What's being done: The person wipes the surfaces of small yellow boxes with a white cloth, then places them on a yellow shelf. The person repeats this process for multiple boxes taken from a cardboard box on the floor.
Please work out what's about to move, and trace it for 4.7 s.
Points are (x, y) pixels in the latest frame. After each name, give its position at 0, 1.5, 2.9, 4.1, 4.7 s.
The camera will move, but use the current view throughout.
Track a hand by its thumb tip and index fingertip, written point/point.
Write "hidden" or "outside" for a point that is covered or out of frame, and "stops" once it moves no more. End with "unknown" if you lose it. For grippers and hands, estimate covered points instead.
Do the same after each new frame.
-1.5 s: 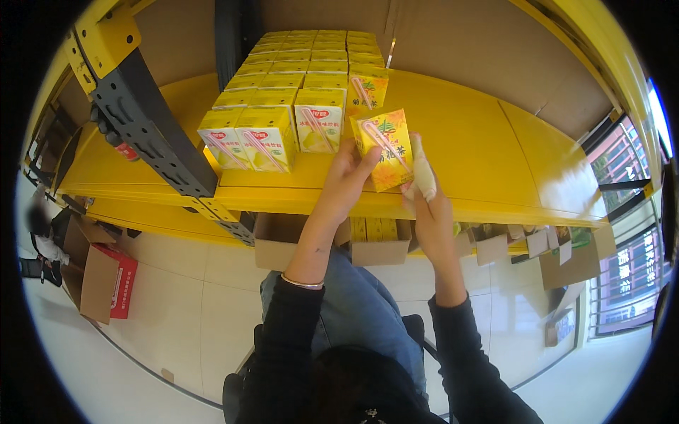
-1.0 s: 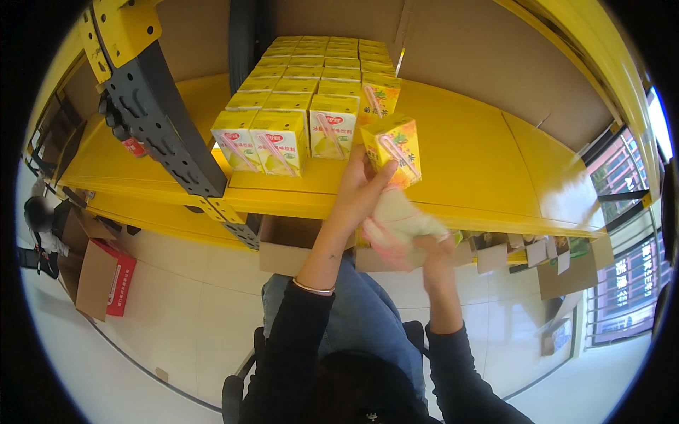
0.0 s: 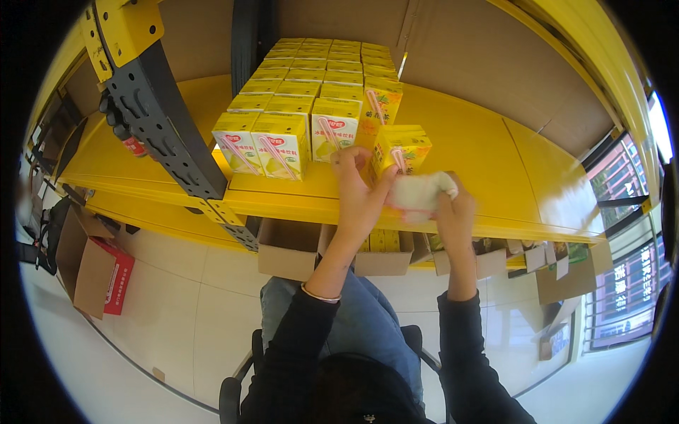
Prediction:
white cloth with pink trim: (419, 194) (394, 162) (383, 235) hidden (426, 309)
yellow tea drink box: (402, 152) (382, 122) stops
left hand: (391, 166)/(370, 153) (406, 172)/(368, 133) (382, 247)/(384, 240) (368, 217)/(362, 201) (405, 289)/(413, 266)
right hand: (443, 192)/(436, 181) (404, 168)/(397, 139) (394, 231)/(390, 218) (373, 241)/(375, 232) (435, 303)/(439, 271)

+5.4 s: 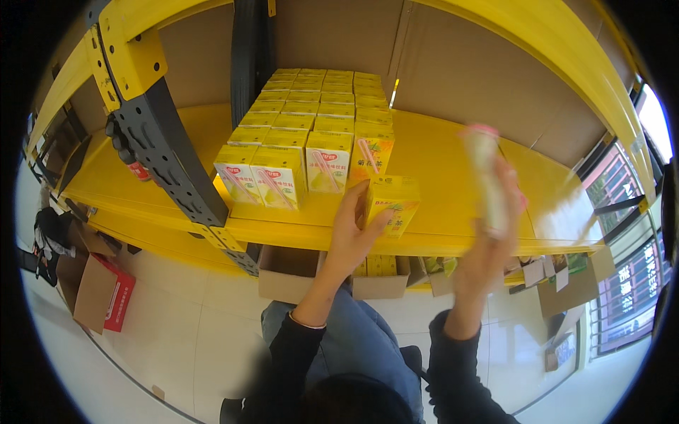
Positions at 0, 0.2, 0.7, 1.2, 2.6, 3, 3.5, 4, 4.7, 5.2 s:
white cloth with pink trim: (487, 180) (382, 189) (411, 236) (413, 200) (411, 171) (408, 213) (446, 246) (402, 219) (398, 199) (399, 188)
yellow tea drink box: (393, 206) (363, 210) (389, 200) (388, 194) (388, 199) (370, 201) (353, 195) (374, 182) (374, 172) (374, 166)
left hand: (389, 214)/(373, 181) (386, 213)/(372, 181) (389, 208)/(363, 171) (399, 224)/(366, 176) (399, 223)/(372, 181) (386, 228)/(349, 179) (384, 213)/(347, 188) (388, 199)/(346, 171) (369, 202)/(349, 178) (372, 201)/(352, 174)
right hand: (480, 211)/(487, 170) (396, 221)/(382, 181) (409, 248)/(406, 224) (400, 227)/(402, 201) (422, 190)/(406, 181) (402, 216)/(385, 213) (460, 254)/(457, 234) (402, 240)/(404, 201) (393, 212)/(396, 184) (394, 199)/(394, 176)

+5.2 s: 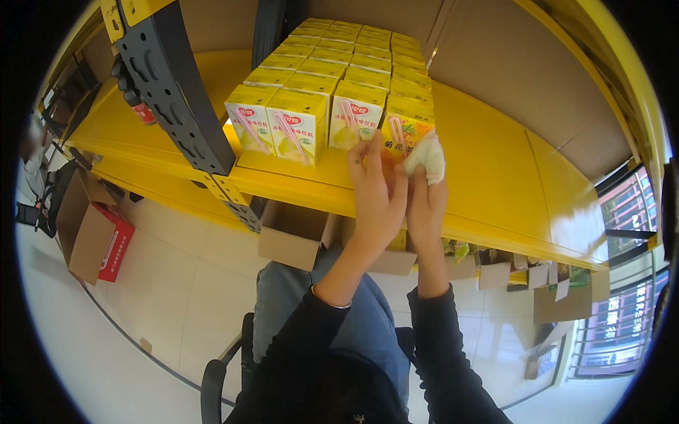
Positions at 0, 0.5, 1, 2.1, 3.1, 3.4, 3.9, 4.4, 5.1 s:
white cloth with pink trim: (426, 159) (453, 200) (401, 233) hidden (395, 226) (404, 215) (403, 233) (414, 299) (530, 213)
yellow tea drink box: hidden hidden hidden hidden (408, 196) (407, 192) (403, 212) (416, 269) (459, 193)
left hand: (398, 167)/(380, 134) (359, 178)/(362, 168) (372, 227)/(375, 226) (404, 189)/(401, 172) (403, 199)/(407, 175) (404, 198)/(406, 179) (395, 220)/(397, 196) (408, 285)/(399, 251) (462, 201)/(452, 168)
right hand: (419, 170)/(423, 145) (475, 212)/(465, 195) (412, 231)/(412, 216) (421, 202)/(424, 195) (402, 226)/(401, 203) (406, 215)/(408, 200) (409, 232)/(417, 210) (433, 289)/(443, 260) (540, 229)/(552, 204)

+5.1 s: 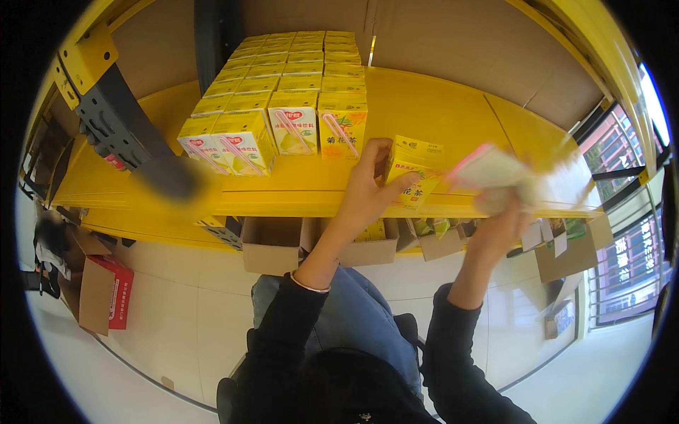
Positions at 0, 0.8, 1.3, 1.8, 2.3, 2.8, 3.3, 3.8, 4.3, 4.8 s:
white cloth with pink trim: (492, 173) (444, 180) (396, 182) (479, 215) (435, 218) (427, 213) (416, 190) (393, 264) (354, 204) (342, 210)
yellow tea drink box: (413, 171) (413, 169) (415, 151) (411, 168) (404, 161) (394, 168) (373, 186) (345, 176) (354, 157) (347, 149)
left hand: (417, 177)/(401, 147) (415, 176)/(399, 145) (394, 177)/(395, 153) (398, 165)/(388, 132) (414, 179)/(392, 137) (384, 173)/(387, 146) (334, 180)/(360, 164) (338, 181)/(338, 160) (343, 168)/(327, 137) (312, 170)/(318, 153)
right hand: (507, 187)/(515, 158) (424, 210)/(432, 189) (402, 221)/(399, 193) (472, 238)/(480, 218) (454, 231)/(450, 207) (432, 226)/(434, 195) (406, 219)/(404, 202) (418, 259)/(410, 240) (386, 210)/(385, 167) (372, 202)/(374, 158)

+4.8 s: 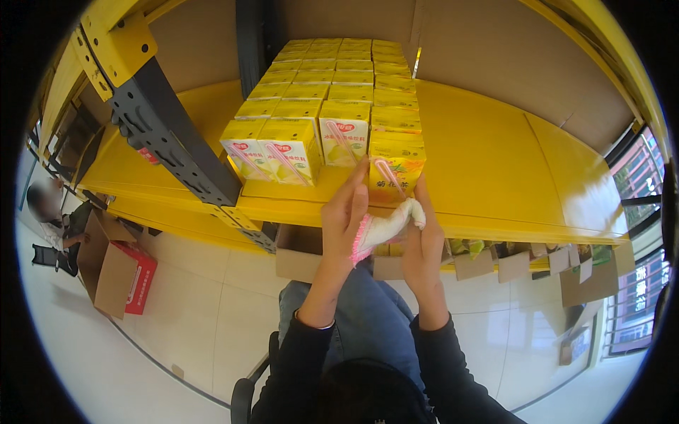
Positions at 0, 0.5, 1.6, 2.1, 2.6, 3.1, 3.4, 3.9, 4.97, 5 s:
white cloth with pink trim: (386, 227) (432, 241) (436, 217) (437, 225) (439, 234) (429, 290) (459, 307) (483, 201) (506, 189) (504, 191)
yellow tea drink box: hidden hidden hidden hidden hidden (415, 255) (452, 267) (483, 168) (481, 177) (483, 177)
left hand: (360, 185)/(365, 167) (335, 187)/(352, 166) (413, 211)/(423, 209) (430, 177)/(434, 174) (428, 191)/(435, 187) (405, 278)/(411, 255) (429, 298)/(445, 268) (463, 182)/(457, 156) (473, 186)/(467, 153) (473, 186)/(467, 152)
right hand: (416, 221)/(422, 177) (452, 244)/(452, 218) (435, 202)/(446, 184) (429, 206)/(436, 187) (441, 224)/(439, 218) (444, 285)/(457, 257) (485, 297)/(503, 256) (509, 200)/(508, 165) (492, 203)/(512, 179) (488, 209)/(507, 184)

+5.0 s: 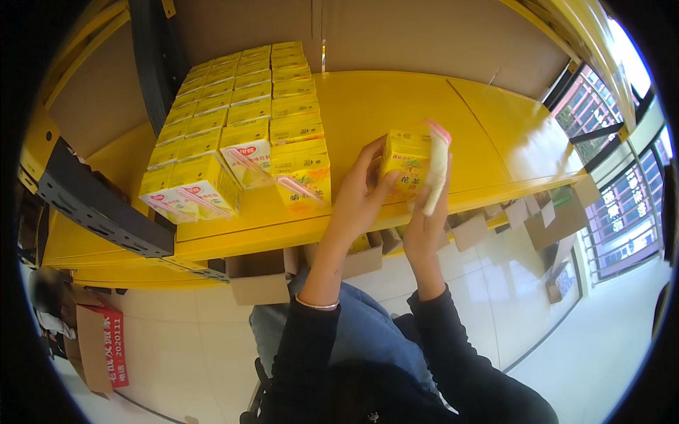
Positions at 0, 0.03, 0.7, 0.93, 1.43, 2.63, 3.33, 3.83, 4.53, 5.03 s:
white cloth with pink trim: (436, 167) (435, 169) (414, 182) (429, 214) (425, 202) (409, 178) (408, 204) (415, 216) (409, 211) (357, 156)
yellow tea drink box: (406, 161) (408, 161) (412, 154) (409, 163) (390, 156) (388, 152) (384, 162) (390, 163) (396, 155) (352, 100)
left hand: (400, 173)/(387, 140) (400, 173)/(387, 139) (393, 172)/(386, 136) (389, 169)/(382, 145) (409, 185)/(378, 142) (388, 174)/(374, 151) (369, 160)/(371, 157) (384, 171)/(369, 150) (391, 180)/(377, 140) (342, 100)/(338, 83)
right hand: (424, 186)/(440, 155) (421, 192)/(437, 161) (427, 212)/(410, 189) (449, 226)/(441, 203) (421, 231)/(411, 197) (416, 210)/(409, 180) (410, 221)/(409, 193) (429, 230)/(424, 202) (402, 182)/(412, 154) (357, 123)/(366, 118)

